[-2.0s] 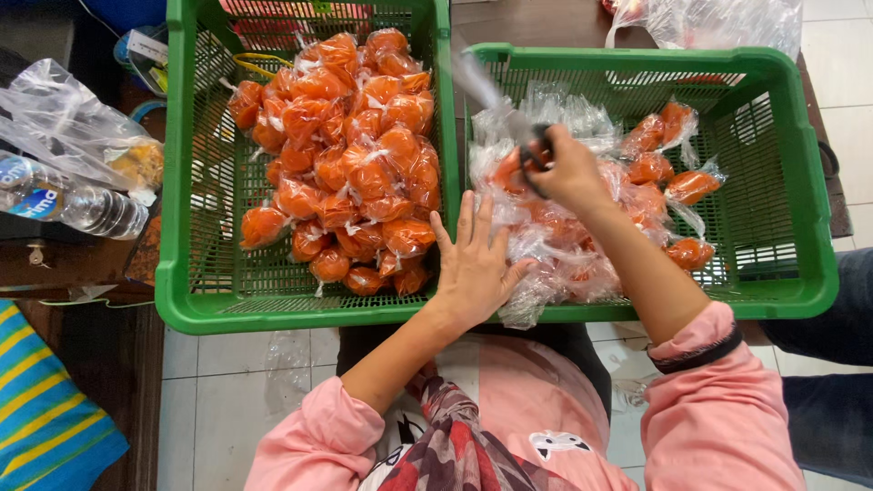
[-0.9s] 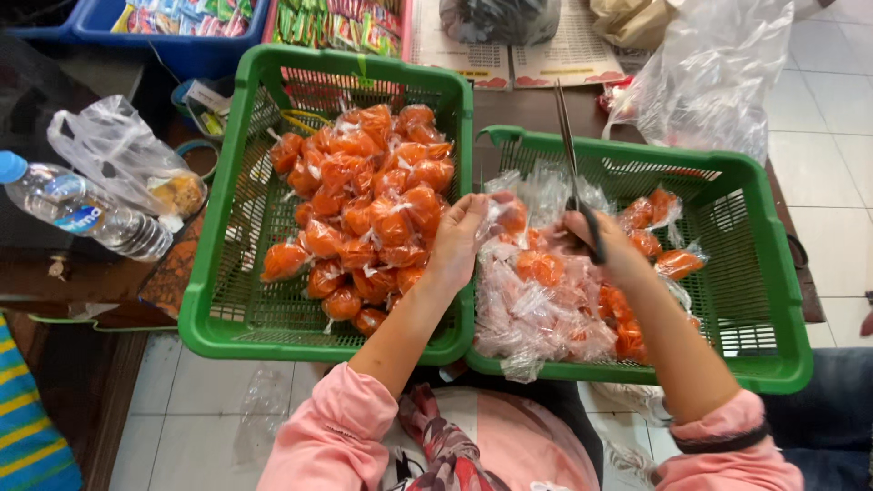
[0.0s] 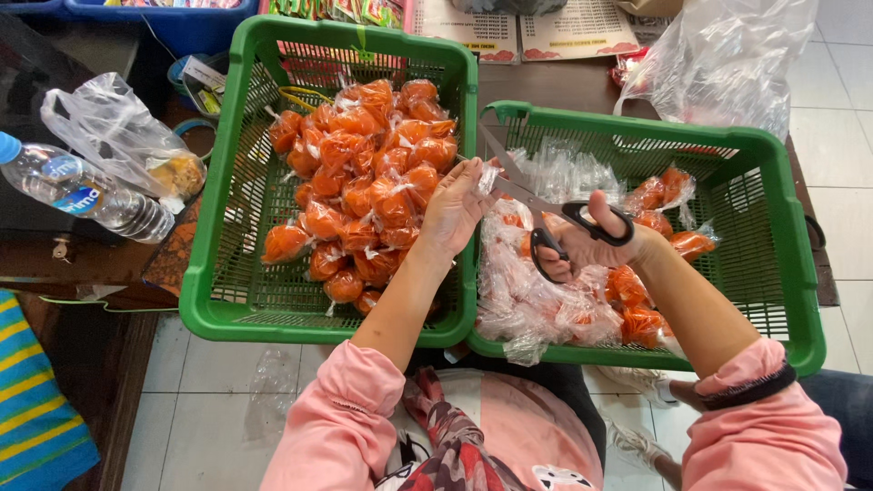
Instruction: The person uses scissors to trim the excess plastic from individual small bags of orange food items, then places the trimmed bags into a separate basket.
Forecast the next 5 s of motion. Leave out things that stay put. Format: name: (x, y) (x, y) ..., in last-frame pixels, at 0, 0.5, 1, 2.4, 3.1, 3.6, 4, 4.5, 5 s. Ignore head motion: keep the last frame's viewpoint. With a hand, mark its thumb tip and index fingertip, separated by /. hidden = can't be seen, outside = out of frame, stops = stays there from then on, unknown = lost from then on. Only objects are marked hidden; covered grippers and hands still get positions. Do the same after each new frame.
black-handled scissors: (535, 203) (530, 192) (525, 193) (369, 192) (533, 217) (567, 186) (602, 161) (574, 201) (559, 252)
small bag of orange food: (505, 213) (506, 206) (507, 211) (432, 175) (440, 179) stops
small bag of orange food: hidden hidden hidden (530, 246) (530, 244) (544, 219) (551, 198) (516, 220) (489, 186)
clear plastic offcut: hidden hidden hidden (431, 257) (513, 249) hidden hidden hidden hidden
left hand: (473, 162)/(476, 167) (482, 160)/(485, 166) (492, 159)/(494, 168) (415, 247)/(424, 263) (510, 265)/(505, 247) (516, 247)/(518, 234) (548, 246)/(534, 244) (493, 196)/(499, 201) (467, 174)/(479, 173)
right hand: (602, 193)/(549, 262) (592, 168)/(552, 243) (588, 171)/(539, 248) (395, 230)/(409, 200) (550, 266)/(567, 237) (557, 232)/(572, 221) (547, 204)/(575, 187) (567, 240)/(562, 241) (631, 263)/(569, 313)

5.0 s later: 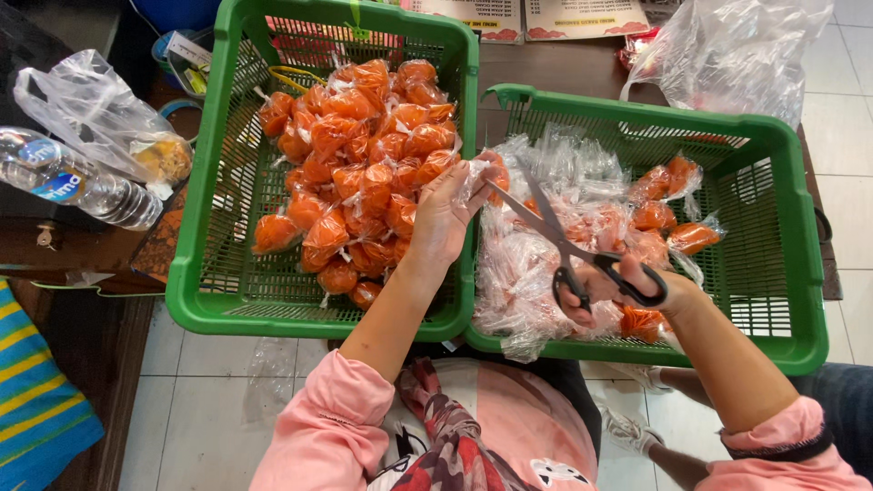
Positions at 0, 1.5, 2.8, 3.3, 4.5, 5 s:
black-handled scissors: (562, 243) (530, 209) (388, 149) (582, 150) (611, 183) (581, 179)
small bag of orange food: (491, 175) (519, 194) (433, 161) (420, 197) stops
small bag of orange food: hidden hidden hidden hidden (581, 247) (533, 226)
clear plastic offcut: hidden hidden (384, 222) (487, 258) hidden hidden
left hand: (467, 160)/(480, 159) (502, 193)/(505, 196) (379, 229)/(389, 223) (481, 270)/(490, 253) (562, 262)/(564, 229) (513, 214)/(515, 210)
right hand: (638, 257)/(571, 306) (600, 202)/(535, 277) (405, 194)/(420, 173) (555, 209)/(581, 190) (576, 233)/(600, 213) (550, 227)/(566, 213)

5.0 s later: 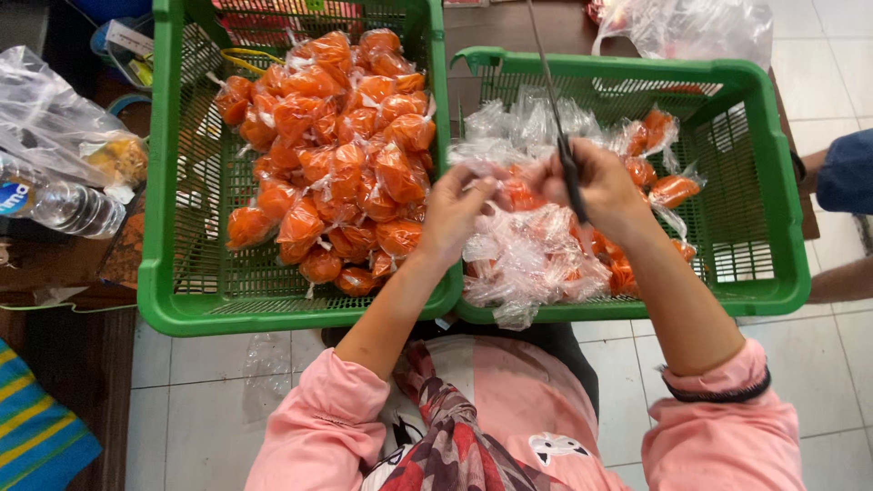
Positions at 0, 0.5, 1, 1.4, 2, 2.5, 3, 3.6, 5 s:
black-handled scissors: (561, 136) (546, 220) (511, 196) (503, 186) (503, 182) (483, 164) (361, 218) (600, 148) (557, 223)
small bag of orange food: (516, 190) (472, 154) (502, 167) (499, 166) (506, 172) (469, 204) (397, 277) (390, 279) hidden
clear plastic offcut: hidden hidden hidden hidden hidden (428, 200) (369, 255) (468, 244) hidden
left hand: (494, 181)/(496, 177) (436, 145)/(445, 141) (453, 161)/(455, 154) (464, 165)/(470, 166) (474, 166)/(479, 172) (439, 192)/(447, 200) (365, 255)/(370, 263) (456, 241)/(481, 226) (484, 135)/(497, 137)
right hand: (533, 189)/(548, 174) (613, 223)/(557, 287) (573, 187)/(525, 263) (570, 171)/(530, 249) (565, 168)/(534, 239) (461, 235)/(483, 191) (392, 263)/(401, 237) (595, 180)/(617, 178) (613, 233)/(557, 280)

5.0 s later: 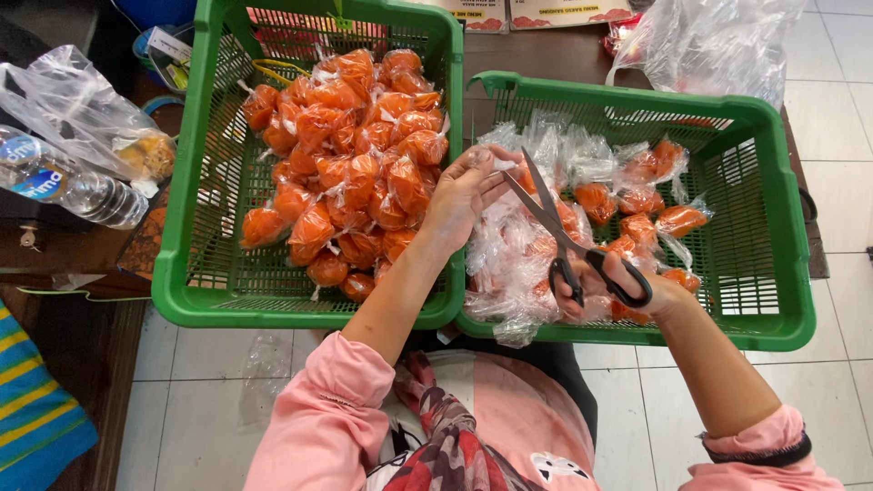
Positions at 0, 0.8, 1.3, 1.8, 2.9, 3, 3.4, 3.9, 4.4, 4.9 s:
black-handled scissors: (561, 239) (538, 200) (538, 201) (535, 201) (601, 134) (555, 145) (393, 124) (383, 104) (448, 140) (603, 159)
small bag of orange food: (524, 181) (535, 186) (537, 185) (544, 191) (527, 182) (523, 175) (422, 116) (408, 90) (418, 109) (418, 109)
clear plastic offcut: hidden hidden hidden hidden hidden (487, 170) (404, 152) (405, 148) (445, 180) hidden
left hand: (494, 150)/(506, 152) (503, 166)/(514, 172) (501, 168)/(506, 181) (506, 170)/(511, 185) (486, 159)/(489, 178) (479, 158)/(484, 176) (412, 153)/(418, 159) (411, 147)/(421, 149) (450, 184)/(462, 189) (535, 255)/(521, 211)
right hand: (615, 251)/(558, 296) (596, 202)/(559, 261) (593, 199)/(557, 261) (596, 200)/(526, 273) (539, 198)/(562, 176) (514, 206)/(533, 164) (419, 177)/(437, 149) (412, 157)/(430, 124) (465, 193)/(481, 169) (611, 196)/(640, 176)

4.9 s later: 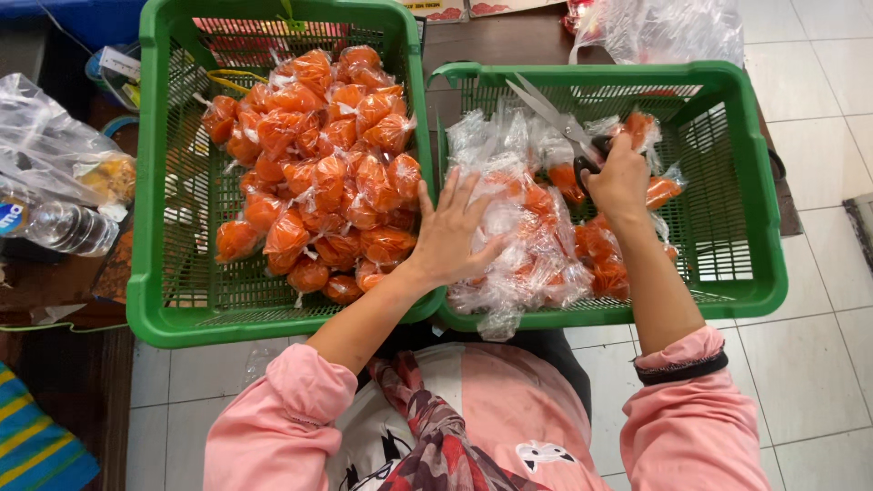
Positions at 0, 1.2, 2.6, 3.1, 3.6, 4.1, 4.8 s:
black-handled scissors: (573, 139) (541, 172) (503, 174) (499, 171) (536, 125) (380, 162) (338, 166)
small bag of orange food: hidden (478, 168) (478, 179) (478, 177) (497, 183) (382, 239) (376, 240)
clear plastic offcut: hidden hidden hidden hidden (475, 163) (353, 202) (346, 209)
left hand: (510, 242)/(493, 199) (446, 130)/(464, 125) (461, 133)/(481, 134) (465, 136)/(485, 144) (469, 143)/(492, 155) (357, 200)/(381, 211) (347, 208)/(365, 211)
right hand: (584, 175)/(610, 152) (568, 194)/(530, 218) (548, 155)/(525, 225) (543, 150)/(522, 220) (501, 168)/(515, 173) (398, 220)/(416, 196) (362, 207)/(380, 184)

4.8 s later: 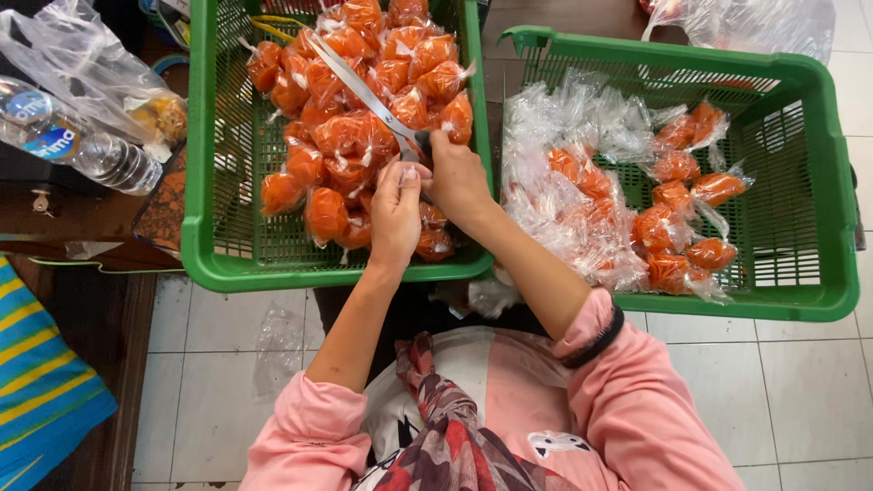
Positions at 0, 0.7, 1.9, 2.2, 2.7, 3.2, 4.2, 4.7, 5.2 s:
black-handled scissors: (396, 128) (543, 129) (609, 134) (564, 149) (549, 214) (542, 171) (560, 112) (620, 81) (607, 59)
small bag of orange food: hidden hidden (551, 150) (492, 126) (486, 122) (506, 159) (549, 99) (546, 113) (549, 112)
clear plastic offcut: (411, 172) (495, 221) hidden hidden hidden hidden hidden hidden hidden
clear plastic offcut: hidden hidden hidden hidden hidden hidden hidden (516, 95) (533, 178)
left hand: (412, 170)/(428, 176) (492, 226)/(516, 212) (496, 161)/(503, 175) (452, 131)/(473, 123) (455, 123)/(473, 117) (501, 129)/(509, 132) (523, 76)/(529, 90) (510, 87)/(517, 97) (537, 182)/(542, 176)
right hand: (415, 174)/(436, 152) (561, 170)/(584, 156) (563, 145)/(589, 142) (550, 182)/(548, 187) (607, 232)/(558, 283) (613, 170)/(543, 244) (638, 97)/(578, 187) (582, 106)/(585, 141) (546, 110)/(577, 98)

